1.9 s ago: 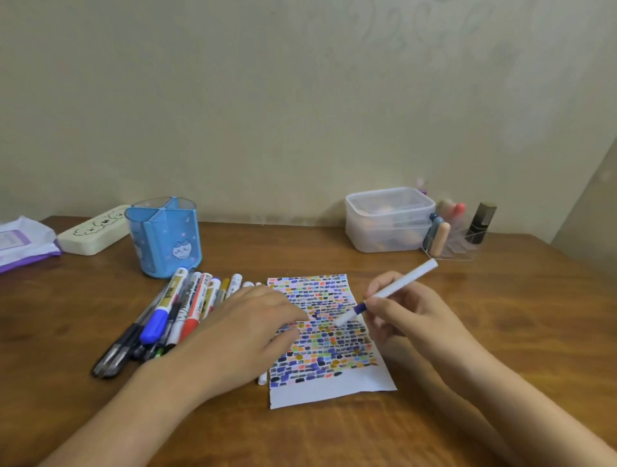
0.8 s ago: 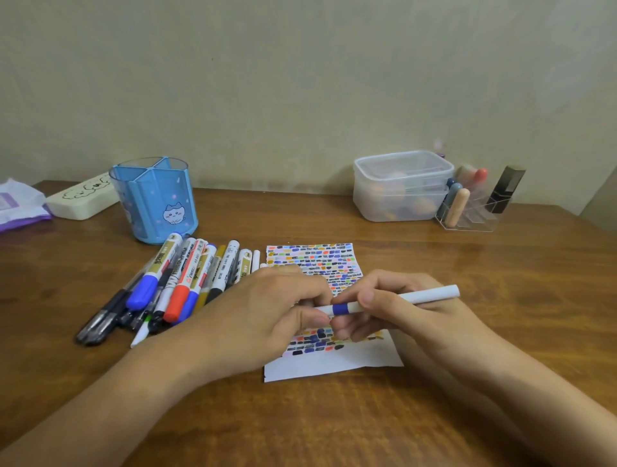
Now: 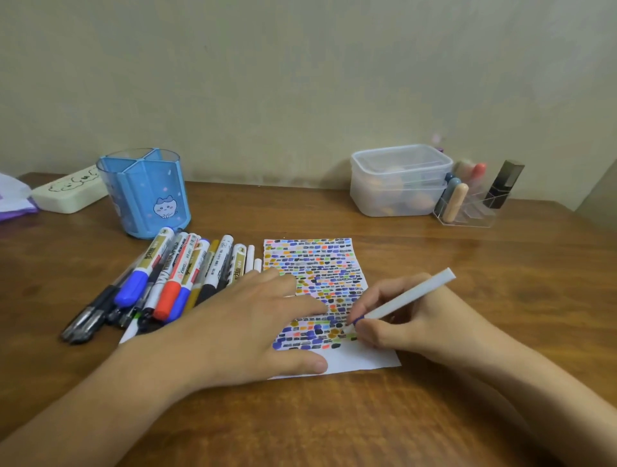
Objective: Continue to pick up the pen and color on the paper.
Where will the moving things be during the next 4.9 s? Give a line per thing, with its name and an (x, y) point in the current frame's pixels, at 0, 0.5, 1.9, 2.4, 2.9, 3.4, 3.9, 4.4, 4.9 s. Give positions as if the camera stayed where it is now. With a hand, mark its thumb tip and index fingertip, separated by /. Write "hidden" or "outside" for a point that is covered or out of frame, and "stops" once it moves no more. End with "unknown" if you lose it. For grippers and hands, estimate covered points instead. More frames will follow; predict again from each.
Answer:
thin white pen with dark blue band: (400, 300) (395, 301) (391, 300) stops

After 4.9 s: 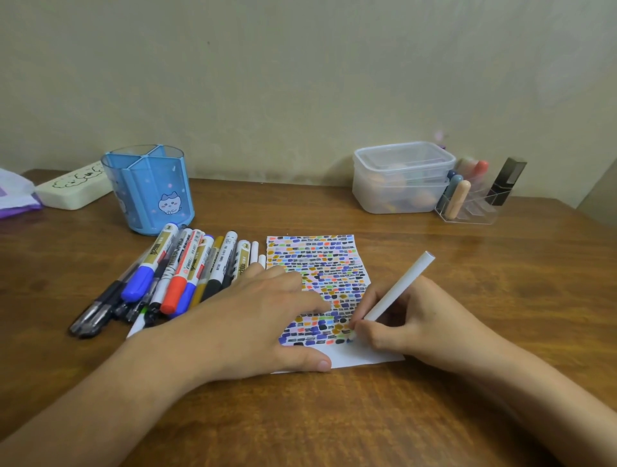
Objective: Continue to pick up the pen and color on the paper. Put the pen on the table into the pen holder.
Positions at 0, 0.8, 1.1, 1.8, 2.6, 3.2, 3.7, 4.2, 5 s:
thin white pen with dark blue band: (391, 296) (393, 293) (402, 284) (422, 271) (415, 274) (408, 277) (394, 247) (307, 278) (392, 249)
small white pen cap: hidden hidden hidden (301, 280) (310, 286) (315, 286) (294, 259) (260, 230) (326, 210)
left hand: (343, 355)/(346, 293) (341, 356)/(345, 294) (339, 357)/(343, 295) (313, 276)/(343, 226) (326, 281)/(357, 227) (329, 284)/(320, 304) (327, 258)/(323, 254) (138, 190)/(120, 146) (162, 186)/(121, 167)
right hand: (359, 330)/(354, 333) (359, 328)/(357, 331) (361, 320)/(360, 319) (368, 272)/(366, 282) (363, 276)/(361, 280) (367, 269)/(357, 283) (350, 249)/(336, 259) (312, 275)/(269, 263) (331, 251)/(328, 238)

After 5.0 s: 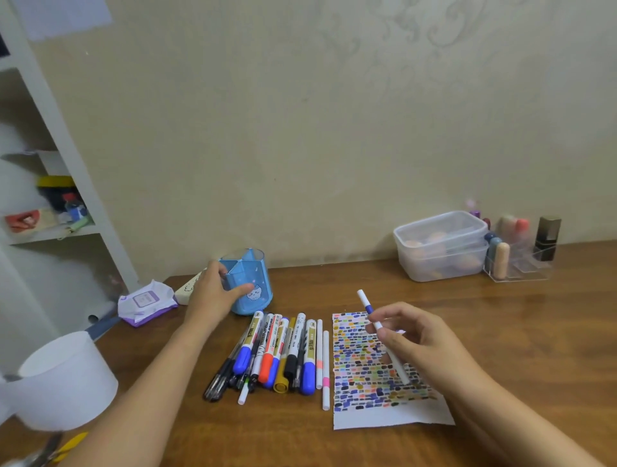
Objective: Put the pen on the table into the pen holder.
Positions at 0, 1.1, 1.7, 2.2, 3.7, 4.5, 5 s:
thin white pen with dark blue band: (384, 337) (421, 288) (378, 365) stops
small white pen cap: (363, 298) (444, 237) hidden hidden hidden hidden hidden
blue divided pen holder: (246, 282) (388, 331) (383, 333) (383, 333) (383, 336) stops
thin white pen with pink band: (326, 370) (326, 370) (326, 370) (327, 374) (417, 295) (379, 349) (379, 349)
left hand: (252, 285)/(227, 276) (398, 347)/(364, 324) (349, 340)/(343, 285) (330, 380)/(344, 385) (357, 351)/(352, 301) (335, 349)/(352, 309) (321, 361)/(334, 345)
right hand: (373, 328)/(367, 319) (421, 279)/(447, 228) (412, 300)/(409, 278) (406, 330)/(395, 303) (413, 297)/(452, 238) (409, 294)/(393, 275) (389, 330)/(372, 308)

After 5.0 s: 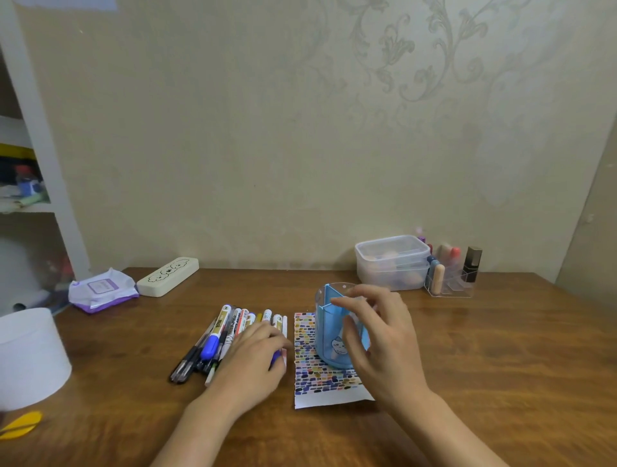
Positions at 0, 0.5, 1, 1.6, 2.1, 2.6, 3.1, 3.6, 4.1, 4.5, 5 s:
thin white pen with peach band: (284, 334) (284, 334) (289, 341) (288, 356) (307, 340) (335, 306) (360, 304) (348, 319) stops
thick marker with blue cap: (277, 340) (277, 340) (277, 340) (277, 340) (277, 340) (277, 340) (277, 340) (277, 340) (279, 342) (284, 354) (297, 351)
left hand: (286, 349)/(298, 337) (292, 359)/(300, 339) (290, 353)/(310, 345) (291, 360)/(314, 362) (304, 343)/(315, 337) (322, 337)/(324, 299) (314, 338)/(324, 301) (277, 342)/(297, 307) (276, 362)/(296, 335) (286, 361)/(302, 353) (299, 356)/(313, 347)
right hand: (351, 318)/(338, 300) (341, 328)/(327, 322) (342, 329)/(327, 327) (338, 334)/(324, 334) (316, 351)/(313, 330) (360, 292)/(358, 286) (376, 282)/(383, 267) (358, 311)/(354, 297) (335, 332)/(325, 327) (314, 362)/(310, 347) (299, 368)/(316, 350)

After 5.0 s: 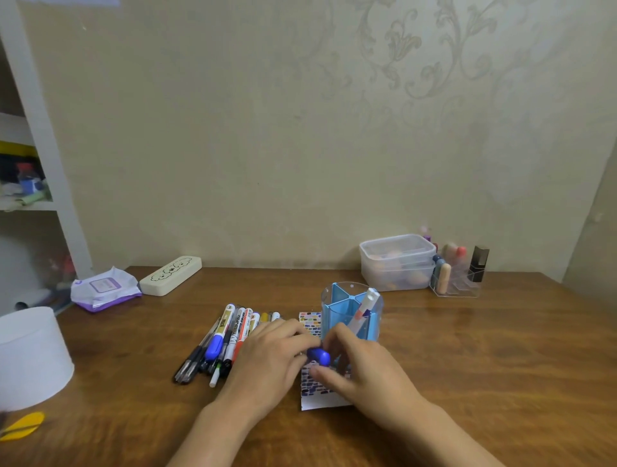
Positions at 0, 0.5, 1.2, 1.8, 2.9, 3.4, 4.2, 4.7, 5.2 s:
thick marker with blue cap: (309, 352) (366, 309) (401, 282) (370, 308) (330, 298) stops
black gel pen with clear barrel: hidden hidden hidden hidden (293, 349) (309, 354) (375, 316) (411, 282) (396, 289)
left hand: (306, 357)/(321, 347) (320, 332)/(335, 302) (327, 339)/(332, 300) (305, 338)/(314, 300) (290, 355)/(311, 342) (307, 354)/(314, 354) (324, 340)/(338, 306) (327, 340)/(339, 306) (325, 337)/(334, 299)
right hand: (307, 368)/(324, 351) (384, 285)/(387, 293) (428, 269)/(425, 248) (371, 296)/(369, 280) (354, 325)/(360, 313) (322, 366)/(327, 347) (388, 287)/(384, 294) (445, 262)/(433, 258) (418, 272)/(410, 274)

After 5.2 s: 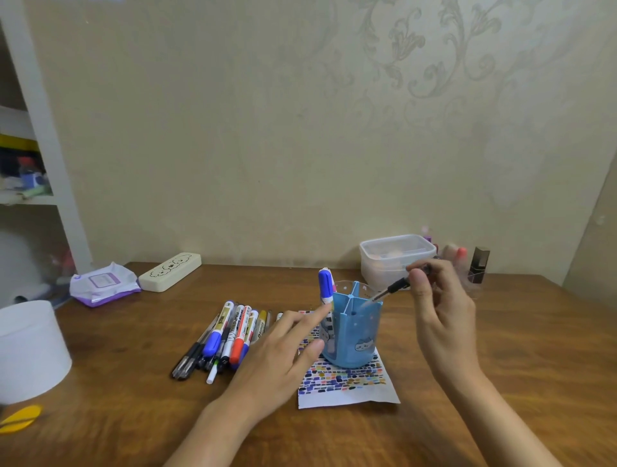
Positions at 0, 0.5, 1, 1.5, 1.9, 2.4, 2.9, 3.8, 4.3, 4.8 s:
black gel pen with clear barrel: (394, 287) (365, 311) stops
white marker with black cap: (281, 322) (281, 322) (282, 347) (292, 351) (300, 332) (337, 310) (388, 284) (376, 295) (354, 306) (353, 313)
left hand: (323, 336)/(332, 298) (278, 335)/(298, 311) (269, 346)/(299, 326) (291, 348)/(306, 341) (301, 338)/(318, 321) (308, 333)/(314, 312) (325, 334)/(323, 293) (322, 338)/(325, 302) (321, 336)/(324, 295) (258, 329)/(280, 314)
right hand: (417, 271)/(409, 273) (377, 294)/(375, 285) (376, 298)/(378, 270) (353, 322)/(352, 316) (320, 346)/(324, 326) (365, 302)/(363, 294) (401, 282)/(393, 275) (379, 290)/(392, 268) (352, 300)/(357, 276) (367, 304)/(370, 281)

